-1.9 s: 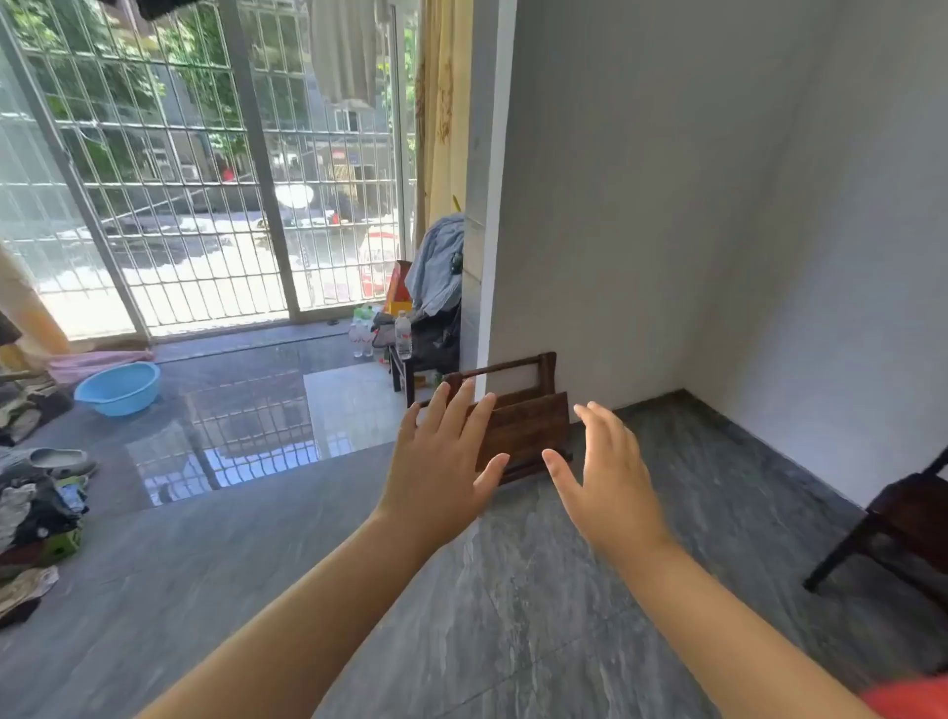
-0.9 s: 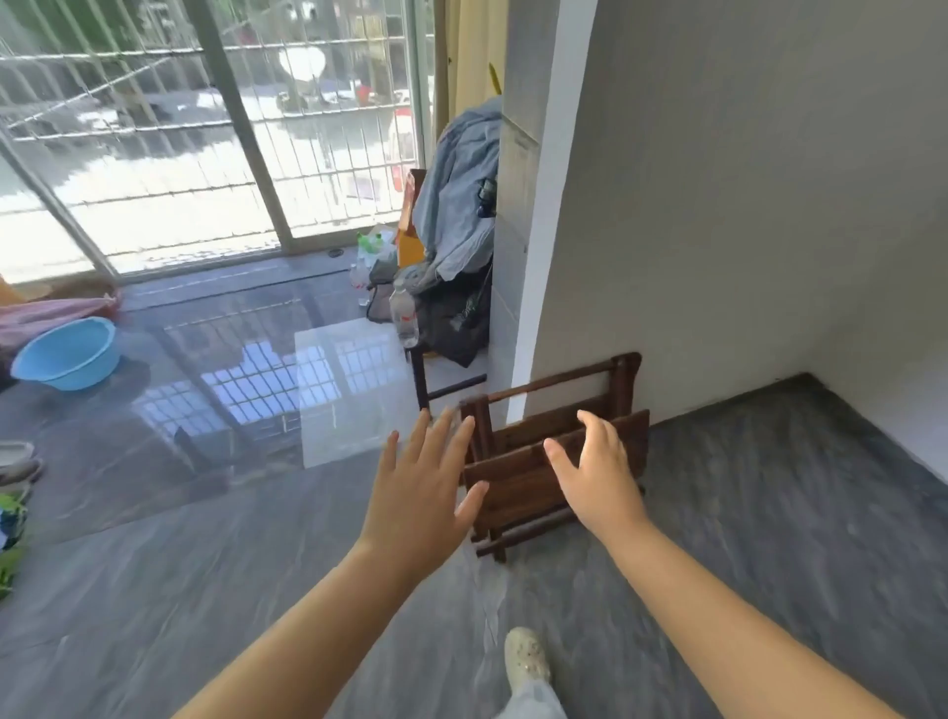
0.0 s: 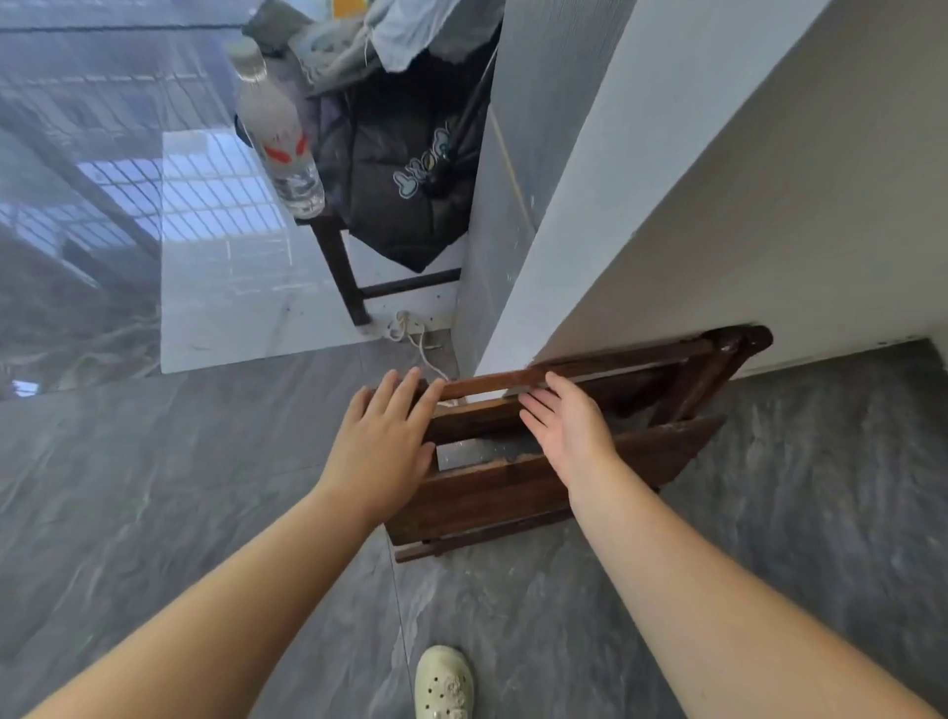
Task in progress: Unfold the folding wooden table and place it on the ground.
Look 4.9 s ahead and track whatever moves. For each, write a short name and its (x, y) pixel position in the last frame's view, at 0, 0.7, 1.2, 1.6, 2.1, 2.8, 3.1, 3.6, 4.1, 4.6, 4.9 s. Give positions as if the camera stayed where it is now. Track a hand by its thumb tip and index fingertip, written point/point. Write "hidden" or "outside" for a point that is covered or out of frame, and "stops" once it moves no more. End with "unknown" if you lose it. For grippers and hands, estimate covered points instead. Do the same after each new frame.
folding wooden table: (541, 474) (533, 476) (589, 482) (563, 589) outside outside outside outside outside outside outside
left hand: (435, 434)/(438, 370) (409, 423)/(422, 372) (410, 582)/(421, 536) outside outside outside unknown
right hand: (540, 381)/(534, 380) (516, 381)/(516, 377) (496, 519)/(525, 498) outside/(499, 703) outside outside outside unknown

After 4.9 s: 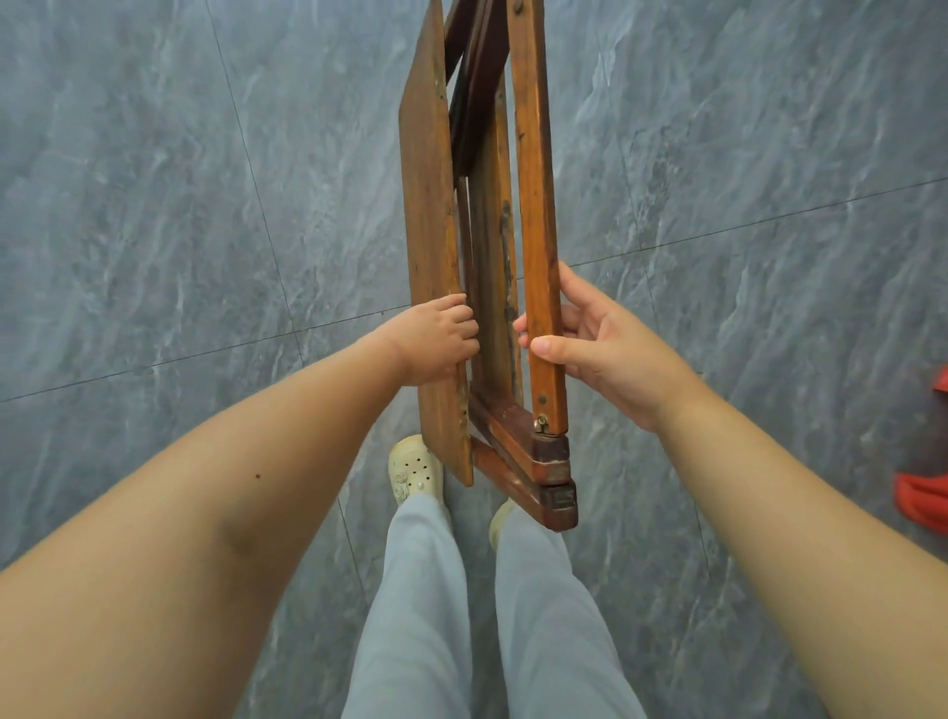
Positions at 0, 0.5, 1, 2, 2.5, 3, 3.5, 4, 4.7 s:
folding wooden table: (486, 267) (398, 256) (223, 245) (192, 257) (163, 248) (197, 233) (248, 226) (320, 226) (334, 250)
left hand: (459, 368)/(473, 345) (413, 407)/(390, 360) (322, 398)/(244, 376) (301, 394)/(219, 380) (291, 385)/(189, 382) (326, 370)/(241, 376) (365, 361)/(408, 317) (421, 346)/(454, 310) (439, 363)/(464, 305)
right hand: (530, 342)/(534, 258) (527, 344)/(527, 257) (451, 344)/(466, 258) (388, 319)/(460, 211) (349, 320)/(379, 217) (343, 304)/(380, 209) (406, 315)/(391, 206) (460, 317)/(437, 208) (532, 407)/(495, 353)

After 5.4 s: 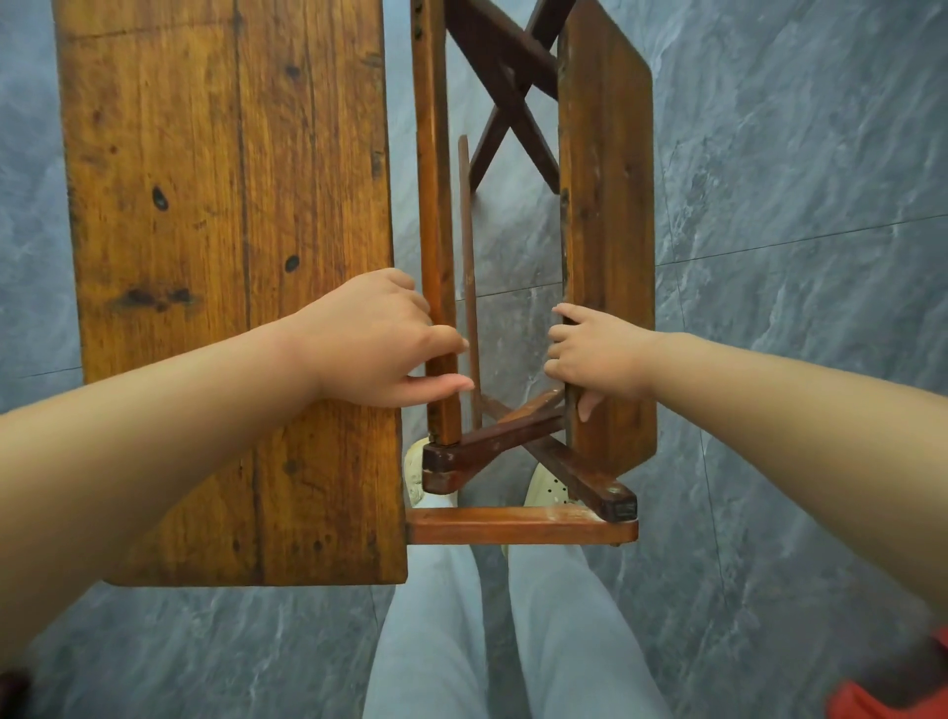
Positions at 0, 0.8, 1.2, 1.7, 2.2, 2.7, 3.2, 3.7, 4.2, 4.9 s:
folding wooden table: (415, 245) (494, 198) (571, 178) (628, 188) (637, 198) (643, 232) (648, 250) (645, 253) (636, 250) (610, 269)
left hand: (474, 373)/(456, 345) (494, 367)/(455, 346) (529, 359)/(458, 348) (561, 360)/(479, 351) (596, 376)/(526, 361) (565, 408)/(509, 377) (576, 415)/(521, 377) (608, 409)/(557, 374) (554, 411)/(577, 375) (502, 413)/(537, 349)
right hand: (572, 415)/(554, 368) (616, 399)/(676, 380) (636, 387)/(703, 377) (641, 393)/(712, 383) (614, 412)/(671, 385) (644, 461)/(654, 401) (639, 456)/(646, 393) (608, 438)/(623, 382) (635, 424)/(604, 378) (638, 436)/(600, 376)

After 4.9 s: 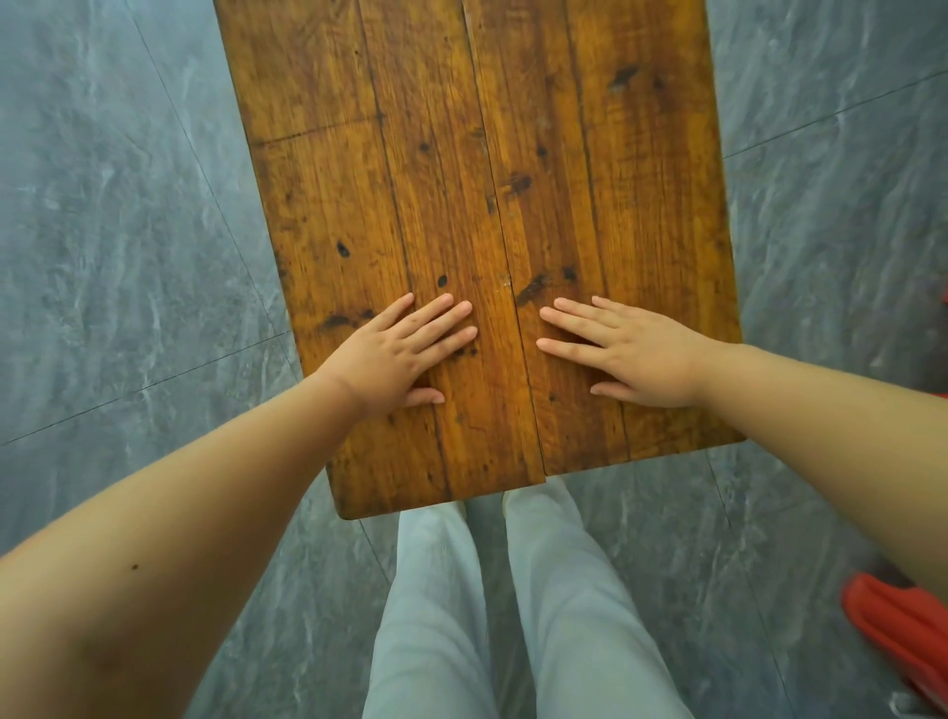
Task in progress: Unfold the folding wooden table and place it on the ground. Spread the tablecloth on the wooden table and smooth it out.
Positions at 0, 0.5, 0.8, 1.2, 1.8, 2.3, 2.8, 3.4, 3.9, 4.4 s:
folding wooden table: (501, 222) (496, 217) (498, 226) (507, 259) (528, 361) (545, 421) (545, 421) (545, 421) hidden hidden
left hand: (447, 390)/(469, 319) (412, 373)/(304, 323) (411, 373)/(291, 340) (412, 380)/(293, 351) (448, 455)/(329, 451) (448, 454)/(351, 416) unknown
right hand: (589, 385)/(539, 333) (591, 343)/(675, 238) (601, 341)/(711, 244) (607, 347)/(712, 258) (634, 373)/(711, 269) (648, 374)/(711, 298) unknown

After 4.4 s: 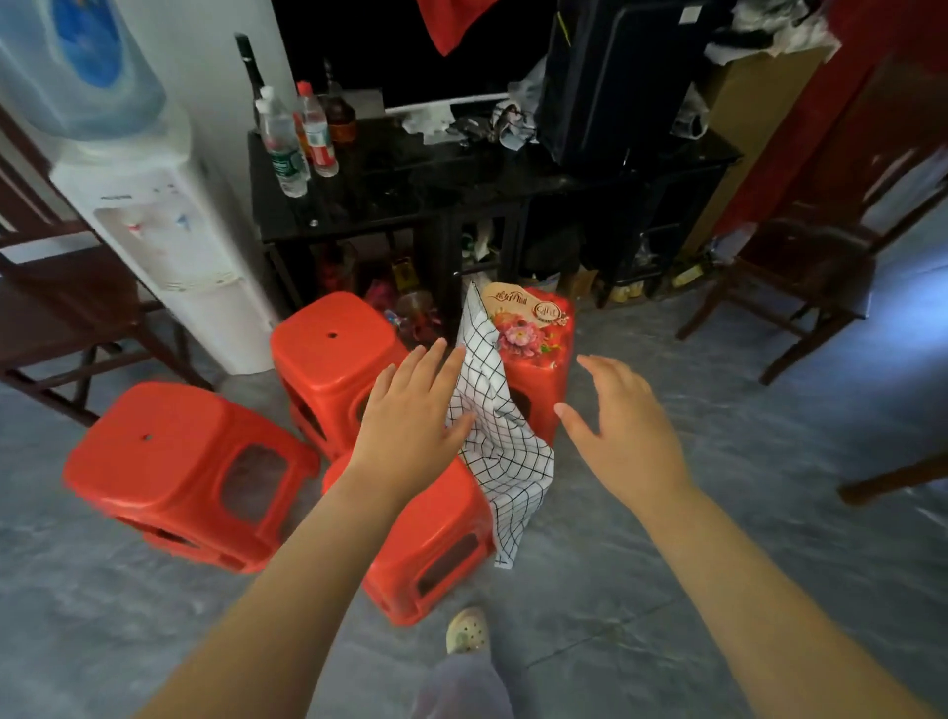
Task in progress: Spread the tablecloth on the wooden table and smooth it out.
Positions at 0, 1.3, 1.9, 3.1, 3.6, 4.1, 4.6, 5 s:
white grid-pattern tablecloth: (504, 430) (504, 430) (480, 408) (500, 386) (510, 521) outside outside outside
left hand: (473, 408)/(455, 343) (466, 322)/(493, 310) (464, 323)/(462, 323) (488, 298)/(476, 299) (459, 486)/(446, 466) outside unknown
right hand: (554, 404)/(580, 353) (491, 333)/(492, 324) (474, 343)/(470, 336) (575, 350)/(591, 333) (637, 456)/(638, 441) outside unknown

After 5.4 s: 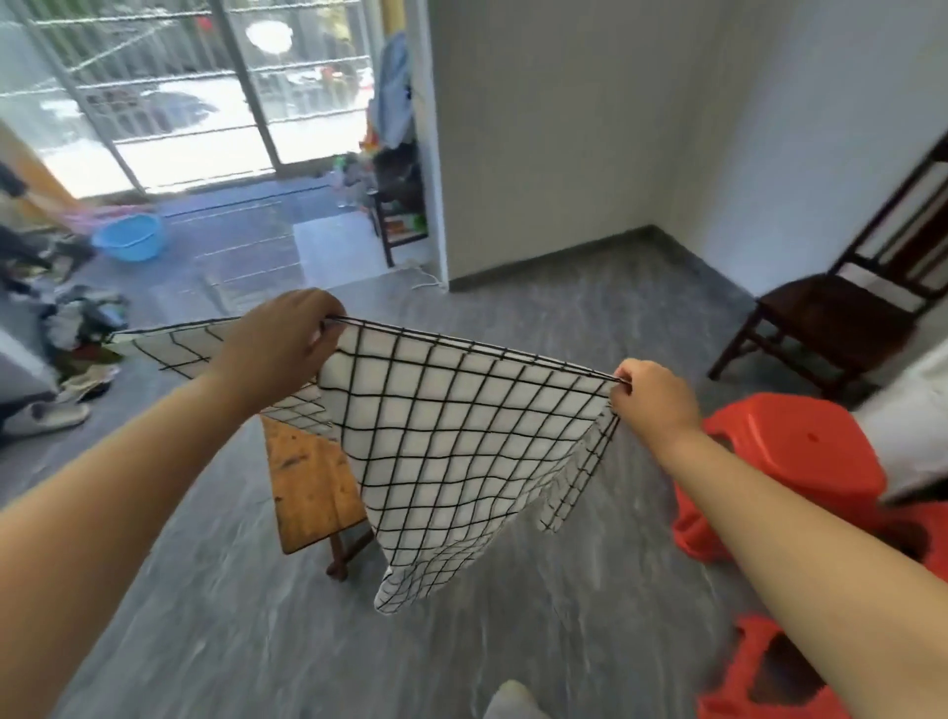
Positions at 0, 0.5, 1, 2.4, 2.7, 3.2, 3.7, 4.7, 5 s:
white grid-pattern tablecloth: (437, 437) (400, 349) (307, 262) (246, 222) (286, 274) (317, 347) (329, 396) (359, 455) (361, 459)
left hand: (336, 324)/(336, 318) (265, 269)/(260, 268) (138, 173)/(137, 174) (156, 244)/(154, 245) (191, 315)/(190, 315) (235, 421)/(235, 421) (263, 486)/(263, 488) (294, 563)/(294, 563) (301, 574)/(299, 570)
right hand: (621, 388)/(618, 390) (552, 251)/(545, 255) (410, 150)/(415, 163) (355, 189)/(359, 196) (375, 248)/(377, 251) (401, 343)/(405, 346) (420, 418)/(424, 419) (449, 488)/(451, 489) (447, 495)/(449, 493)

